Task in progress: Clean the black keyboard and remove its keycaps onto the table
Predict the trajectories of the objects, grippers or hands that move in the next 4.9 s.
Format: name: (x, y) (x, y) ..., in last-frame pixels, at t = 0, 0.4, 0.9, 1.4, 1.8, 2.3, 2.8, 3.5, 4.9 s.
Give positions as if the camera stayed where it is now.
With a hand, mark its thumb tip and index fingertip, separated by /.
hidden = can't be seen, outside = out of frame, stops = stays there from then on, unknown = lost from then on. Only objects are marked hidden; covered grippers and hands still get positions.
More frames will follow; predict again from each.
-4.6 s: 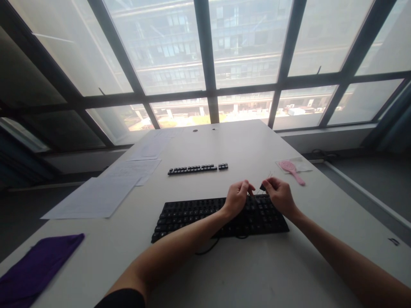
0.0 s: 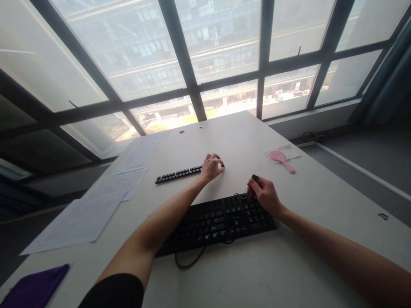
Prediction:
black wire keycap puller: (255, 178) (255, 178) (255, 180) (250, 186) (249, 194) (253, 187) (253, 189) (254, 182) (254, 182)
left hand: (223, 168)/(223, 167) (221, 166)/(222, 164) (239, 182)/(240, 182) (245, 200)/(245, 203) (247, 203)/(248, 200) (250, 203)/(250, 200) (250, 201)/(250, 198) (246, 200)/(249, 193) (226, 165)/(224, 161)
right hand: (249, 179)/(249, 186) (249, 179)/(248, 187) (250, 183)/(251, 189) (246, 189)/(251, 197) (247, 197)/(252, 203) (248, 190)/(250, 196) (248, 191)/(248, 195) (248, 185)/(251, 191) (248, 184)/(248, 192)

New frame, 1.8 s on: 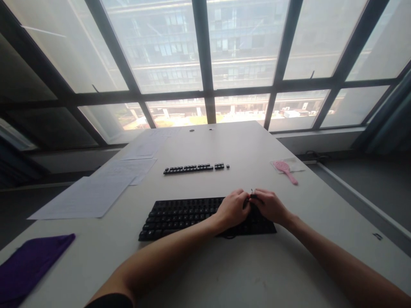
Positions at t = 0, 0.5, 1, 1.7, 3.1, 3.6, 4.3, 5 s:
black wire keycap puller: (253, 196) (258, 190) (258, 192) (259, 185) (259, 186) (261, 184) (260, 198) (267, 190)
left hand: (250, 204)/(251, 202) (253, 205)/(253, 202) (253, 203)/(253, 201) (249, 202)/(253, 196) (232, 168)/(231, 164) (249, 189)/(254, 189) (251, 199)/(257, 198) (258, 203)/(259, 198)
right hand: (251, 198)/(255, 205) (253, 193)/(253, 199) (253, 193)/(252, 197) (253, 187)/(255, 193) (253, 186)/(252, 195) (257, 185)/(256, 192) (257, 199)/(258, 205) (261, 192)/(260, 197)

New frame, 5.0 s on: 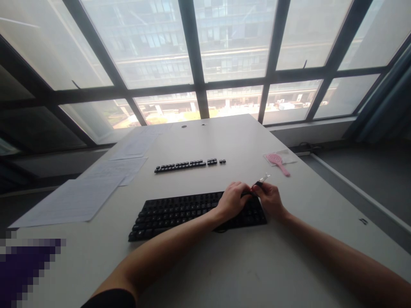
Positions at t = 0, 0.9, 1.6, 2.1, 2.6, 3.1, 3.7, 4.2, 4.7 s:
black wire keycap puller: (259, 184) (265, 178) (265, 179) (263, 179) (264, 179) (263, 179) (257, 188) (262, 181) (266, 178)
black keycap: hidden (251, 191) (229, 162) stops
left hand: (251, 196)/(252, 192) (250, 194)/(254, 191) (230, 164)/(232, 160) (229, 162)/(231, 150) (228, 162)/(231, 150) (247, 191)/(253, 190) (248, 188)/(253, 190) (256, 194)/(256, 191) (253, 190)/(257, 184)
right hand: (253, 186)/(253, 191) (260, 178)/(257, 185) (260, 179)/(256, 186) (257, 180)/(255, 188) (259, 180)/(256, 188) (259, 180)/(258, 187) (254, 190)/(256, 196) (257, 182)/(257, 189) (260, 178)/(257, 183)

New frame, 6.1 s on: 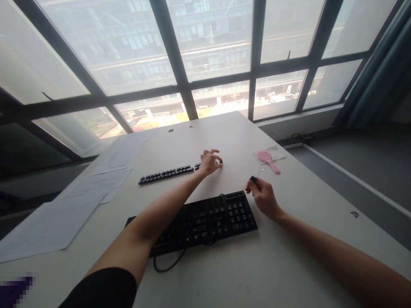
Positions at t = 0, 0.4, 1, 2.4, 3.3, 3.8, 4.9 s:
black keyboard: (191, 224) (191, 224) (191, 224) (200, 221) (214, 217) stops
black wire keycap puller: (253, 179) (252, 180) (252, 181) (226, 179) (132, 232) (134, 239) (143, 220)
black keycap: (221, 162) (220, 161) (219, 161) (215, 168) stops
left hand: (222, 164)/(222, 163) (221, 164)/(220, 161) (220, 164)/(218, 162) (133, 238)/(141, 230) (133, 242)/(139, 244) (131, 249)/(140, 245) (135, 237)/(144, 231)
right hand: (248, 181)/(247, 189) (248, 182)/(247, 190) (248, 182)/(247, 190) (216, 186)/(220, 188) (129, 240)/(139, 244) (132, 244)/(138, 250) (141, 226)/(143, 235)

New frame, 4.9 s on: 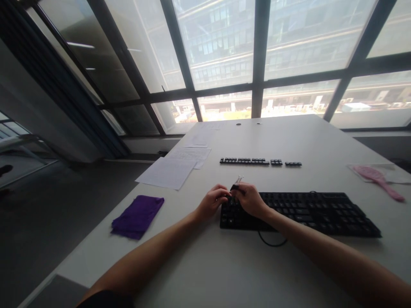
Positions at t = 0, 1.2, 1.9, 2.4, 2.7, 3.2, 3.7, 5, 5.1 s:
black wire keycap puller: (235, 187) (238, 183) (237, 183) (237, 183) (238, 183) (237, 182) (238, 182) (230, 197) (230, 199)
black keycap: (229, 198) (223, 169) (223, 164) stops
left hand: (229, 198)/(230, 197) (221, 168)/(222, 165) (222, 165)/(225, 162) (221, 168)/(222, 166) (221, 166)/(222, 165) (220, 165)/(222, 164) (219, 165)/(222, 164) (228, 205)/(232, 206) (231, 207)/(232, 207)
right hand: (233, 191)/(234, 199) (234, 186)/(235, 194) (233, 186)/(235, 194) (234, 186)/(236, 194) (234, 186)/(236, 194) (233, 185)/(235, 193) (234, 185)/(235, 193) (231, 201)/(232, 207) (231, 201)/(232, 207)

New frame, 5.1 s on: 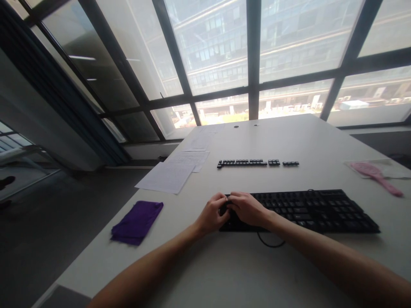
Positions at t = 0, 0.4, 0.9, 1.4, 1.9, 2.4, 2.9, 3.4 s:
black wire keycap puller: (229, 200) (236, 190) (236, 185) stops
black keycap: hidden hidden (230, 198) (220, 178) (225, 172) (224, 172) (225, 170) (227, 170)
left hand: (230, 209)/(231, 209) (234, 204)/(234, 202) (233, 200)/(232, 195) (222, 180)/(222, 176) (226, 172)/(226, 171) (223, 171)/(224, 170) (226, 171)/(226, 168) (226, 171)/(227, 169)
right hand: (229, 203)/(231, 209) (233, 195)/(236, 202) (234, 188)/(235, 195) (235, 184)/(235, 191) (234, 186)/(234, 195) stops

